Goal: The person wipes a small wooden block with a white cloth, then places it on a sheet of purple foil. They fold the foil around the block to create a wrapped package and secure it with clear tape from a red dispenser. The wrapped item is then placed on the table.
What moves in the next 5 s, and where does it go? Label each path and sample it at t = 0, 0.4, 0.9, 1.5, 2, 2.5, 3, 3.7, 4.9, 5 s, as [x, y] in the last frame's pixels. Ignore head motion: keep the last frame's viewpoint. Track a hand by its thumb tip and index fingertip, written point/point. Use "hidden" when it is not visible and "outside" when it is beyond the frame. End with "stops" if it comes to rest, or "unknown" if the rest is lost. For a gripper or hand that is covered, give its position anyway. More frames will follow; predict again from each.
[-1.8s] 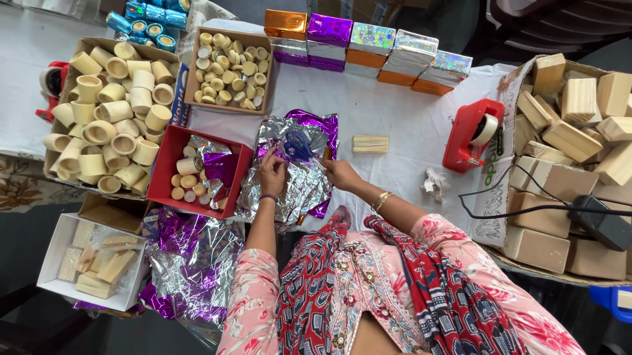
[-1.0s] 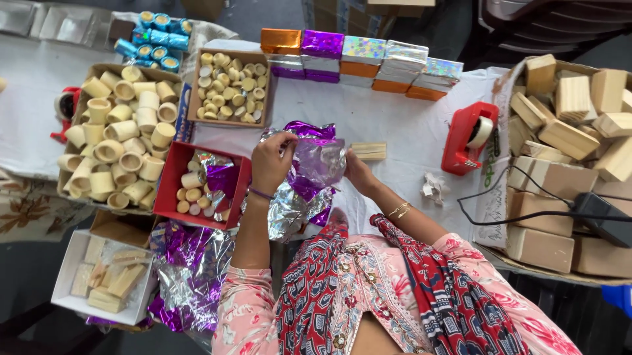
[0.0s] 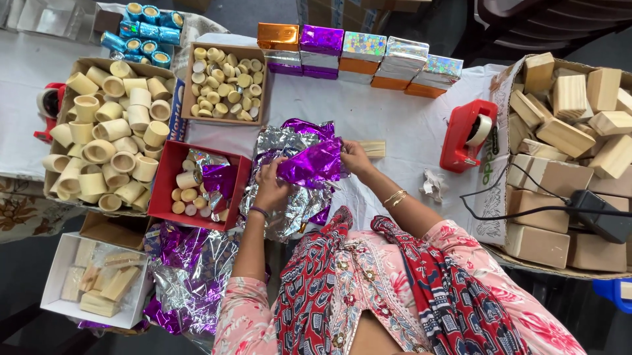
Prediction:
purple and silver foil sheet: [313, 164] [351, 147] [334, 200] [380, 149] [375, 141] [374, 145] [379, 143] [395, 120] [371, 154] [372, 153]
small wooden block: [371, 149] [371, 149] [371, 149] [371, 149] hidden hidden hidden [344, 158] [372, 163] [374, 163]
left hand: [294, 184]/[286, 159] [259, 202]/[269, 195] [304, 182]/[310, 163] [378, 195]/[358, 146] [391, 176]/[361, 130] [379, 160]/[357, 125] [337, 118]/[341, 116] [336, 172]/[332, 156] [365, 176]/[372, 142] [365, 190]/[374, 138]
right hand: [332, 152]/[327, 149] [367, 142]/[363, 138] [341, 193]/[335, 192] [377, 137]/[374, 138] [372, 136]/[378, 131] [376, 144]/[380, 132] [403, 135]/[403, 131] [379, 148]/[379, 139] [375, 201]/[373, 194] [377, 198]/[376, 192]

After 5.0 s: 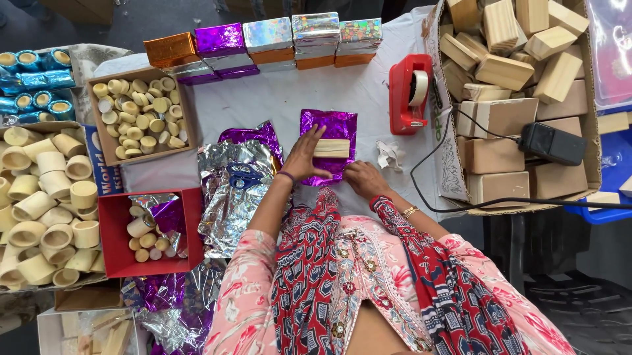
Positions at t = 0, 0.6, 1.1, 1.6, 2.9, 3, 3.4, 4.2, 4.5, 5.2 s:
left hand: [331, 179]/[325, 124] [311, 150]/[309, 149] [315, 145]/[304, 130] [318, 144]/[315, 143] [319, 149]/[316, 147] [319, 149]/[316, 147] [321, 150]/[321, 146] [319, 149]/[321, 144] [320, 149]/[321, 143] [328, 145]/[323, 146]
right hand: [346, 181]/[344, 176] [344, 176]/[352, 131] [348, 147]/[349, 144] [348, 145]/[348, 142] [346, 141]/[347, 135] [336, 143]/[342, 132] [334, 140]/[335, 132] [333, 142]/[335, 140] [335, 141]/[332, 131] [337, 143]/[334, 141]

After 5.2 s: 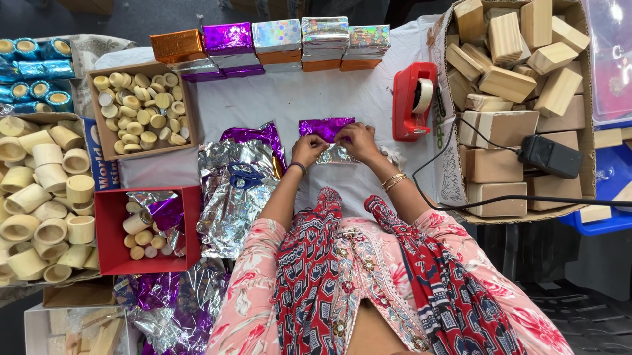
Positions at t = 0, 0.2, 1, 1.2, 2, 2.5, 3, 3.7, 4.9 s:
piece of clear tape: hidden hidden hidden hidden hidden hidden hidden [426, 114] [421, 134]
left hand: [330, 145]/[325, 145] [329, 143]/[325, 144] [330, 143]/[325, 144] [329, 143]/[324, 144] [309, 151]/[299, 136] [326, 163]/[327, 148] stops
right hand: [339, 143]/[337, 141] [339, 143]/[337, 138] [347, 138]/[344, 134] [353, 140]/[353, 127] [341, 170]/[336, 145] [344, 168]/[342, 140] [427, 120]/[431, 120] [429, 120]/[430, 118] [421, 134]/[434, 131]

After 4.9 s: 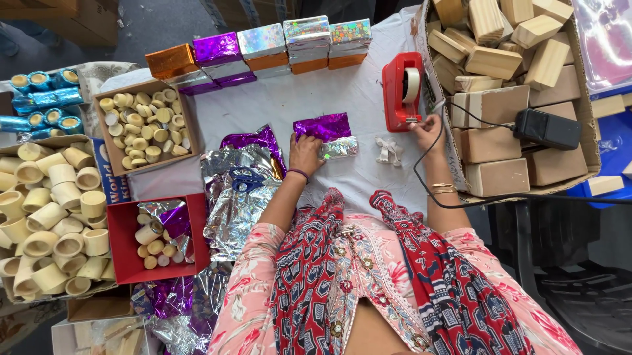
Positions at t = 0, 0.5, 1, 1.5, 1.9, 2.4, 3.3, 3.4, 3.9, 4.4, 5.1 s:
purple and silver foil sheet: [326, 135] [325, 138] [325, 142] [325, 145] [326, 146] [324, 145] [322, 144] [322, 142] [325, 152] stops
piece of clear tape: [413, 123] [400, 141] hidden hidden hidden hidden hidden hidden hidden hidden hidden
left hand: [323, 161]/[321, 143] [323, 163]/[321, 145] [324, 166]/[323, 148] [324, 167]/[323, 149] [325, 169]/[323, 149] [323, 169]/[321, 149] [328, 172]/[310, 137] [318, 153]/[303, 135] [303, 148]/[301, 143] [304, 168]/[306, 166] [316, 177]/[311, 157]
right hand: [412, 124]/[425, 119] [399, 140]/[399, 136] [336, 141]/[331, 138] [329, 147]/[317, 128] [331, 147]/[322, 134] [329, 148]/[326, 145] [333, 170]/[327, 144] [333, 157]/[332, 130] [341, 138]/[341, 132] [351, 160]/[350, 157] [337, 163]/[333, 159]

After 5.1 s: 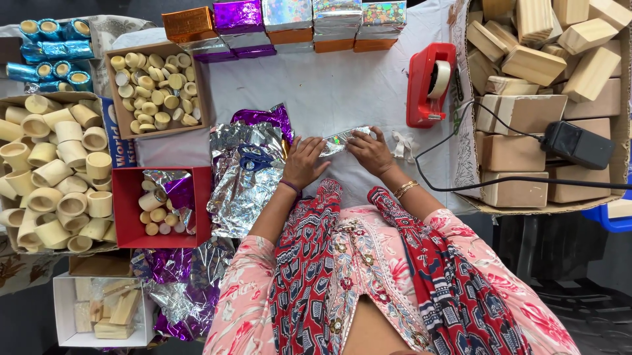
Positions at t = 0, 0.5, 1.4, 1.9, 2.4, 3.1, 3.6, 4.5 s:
purple and silver foil sheet: [341, 141] [338, 143] [339, 131] [342, 126] [343, 124] [347, 125] stops
left hand: [328, 163]/[325, 140] [306, 144]/[309, 140] [333, 132]/[333, 126] [338, 123]/[337, 121] [344, 128]/[340, 120] [339, 136]/[336, 125] stops
right hand: [350, 149]/[347, 144] [351, 149]/[346, 145] [347, 129]/[344, 124] [345, 128]/[342, 122] [344, 127]/[343, 122] [380, 106]/[381, 99] [438, 103]/[443, 107] [442, 110]/[458, 102]

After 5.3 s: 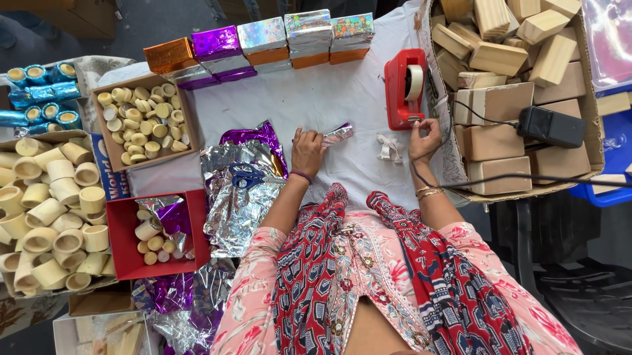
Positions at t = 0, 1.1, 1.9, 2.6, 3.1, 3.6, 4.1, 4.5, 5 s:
piece of clear tape: [416, 123] [335, 140] hidden hidden hidden hidden hidden hidden hidden
left hand: [325, 148]/[322, 137] [325, 149]/[326, 144] [325, 150]/[326, 146] [326, 149]/[328, 143] [328, 149]/[328, 146] [329, 150]/[328, 144] [329, 151]/[327, 139] [331, 148]/[323, 138] [341, 166]/[334, 150]
right hand: [415, 120]/[420, 125] [334, 141]/[342, 130] [343, 146]/[349, 139] [338, 139]/[339, 124] [338, 144]/[347, 130] [339, 147]/[343, 137] [341, 153]/[341, 125] [351, 152]/[366, 134] [333, 140]/[337, 133]

